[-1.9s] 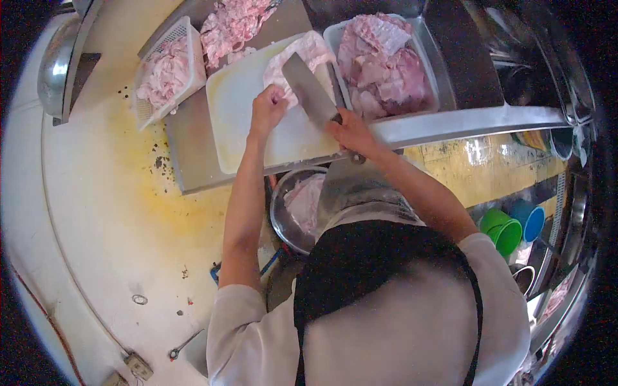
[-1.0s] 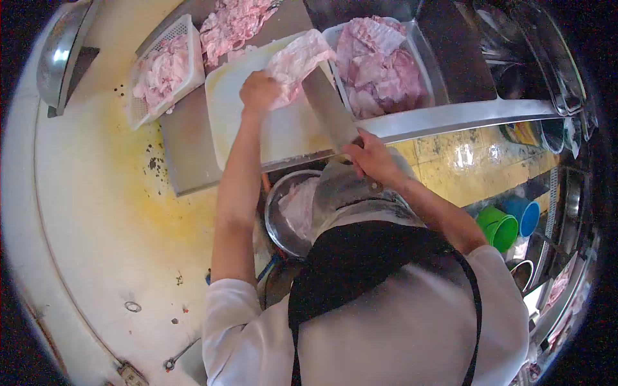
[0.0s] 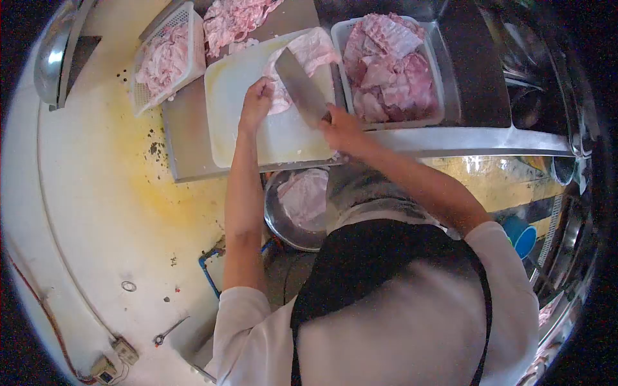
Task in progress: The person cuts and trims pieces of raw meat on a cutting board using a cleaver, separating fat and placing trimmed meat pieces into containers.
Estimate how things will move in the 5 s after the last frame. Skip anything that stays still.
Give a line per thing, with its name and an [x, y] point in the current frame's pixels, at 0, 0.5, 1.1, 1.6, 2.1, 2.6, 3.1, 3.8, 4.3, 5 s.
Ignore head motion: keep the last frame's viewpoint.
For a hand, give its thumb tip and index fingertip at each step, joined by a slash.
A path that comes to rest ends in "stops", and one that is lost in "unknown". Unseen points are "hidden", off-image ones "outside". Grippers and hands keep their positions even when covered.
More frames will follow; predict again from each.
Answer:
steel cleaver: [305, 93] [301, 98] [313, 93] [302, 93] [313, 126] [294, 103] [292, 117] [281, 144] [286, 109] [269, 86]
pale pink slab of fatty meat: [305, 61] [302, 61] [301, 60] [299, 64] [294, 68] [300, 62] [301, 60] [298, 65] [306, 58] [302, 65]
left hand: [272, 82]/[276, 85] [263, 85]/[268, 88] [268, 91]/[267, 85] [266, 94]/[267, 90] [253, 96]/[255, 90] [266, 115]/[268, 106] [259, 112]/[263, 104] [246, 107]/[247, 103] [260, 91]/[260, 85] [245, 94]/[245, 94]
right hand: [317, 119]/[325, 106] [312, 131]/[318, 121] [337, 122]/[339, 116] [322, 121]/[325, 113] [331, 155]/[331, 146] [306, 132]/[314, 123] [300, 148]/[305, 143] [286, 172]/[294, 162] [293, 142]/[298, 134] [273, 115]/[280, 112]

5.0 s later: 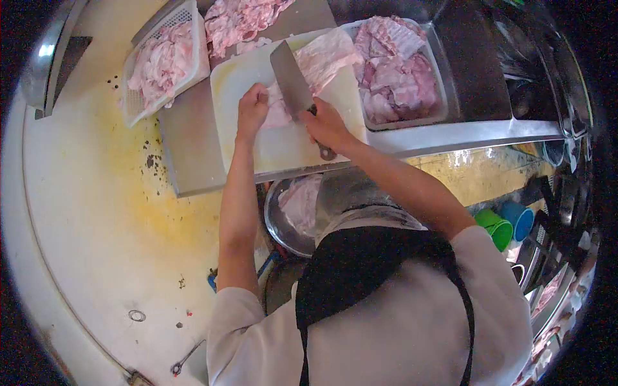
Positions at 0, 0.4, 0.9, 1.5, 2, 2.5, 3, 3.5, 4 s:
steel cleaver: [295, 85] [326, 107] [289, 74] [308, 108] [314, 122] [320, 105] [307, 112] [361, 118] [413, 119]
pale pink slab of fatty meat: [318, 66] [311, 69] [317, 66] [315, 70] [316, 71] [314, 70] [317, 69] [317, 69] [327, 55]
small piece of fat: hidden hidden hidden hidden [285, 125] [285, 118] [257, 139] hidden hidden
left hand: [264, 94]/[264, 95] [265, 85]/[262, 83] [276, 89]/[276, 86] [270, 104]/[268, 96] [276, 129]/[271, 127] [290, 127]/[278, 114] [260, 130]/[254, 126] [226, 67]/[218, 65] [323, 53]/[319, 38]
right hand: [301, 116]/[306, 113] [340, 147]/[343, 138] [295, 99]/[299, 97] [330, 139]/[337, 136] [340, 153]/[345, 141] [360, 111]/[350, 98] [349, 129]/[342, 114] [391, 152]/[396, 142] [420, 163]/[425, 157]

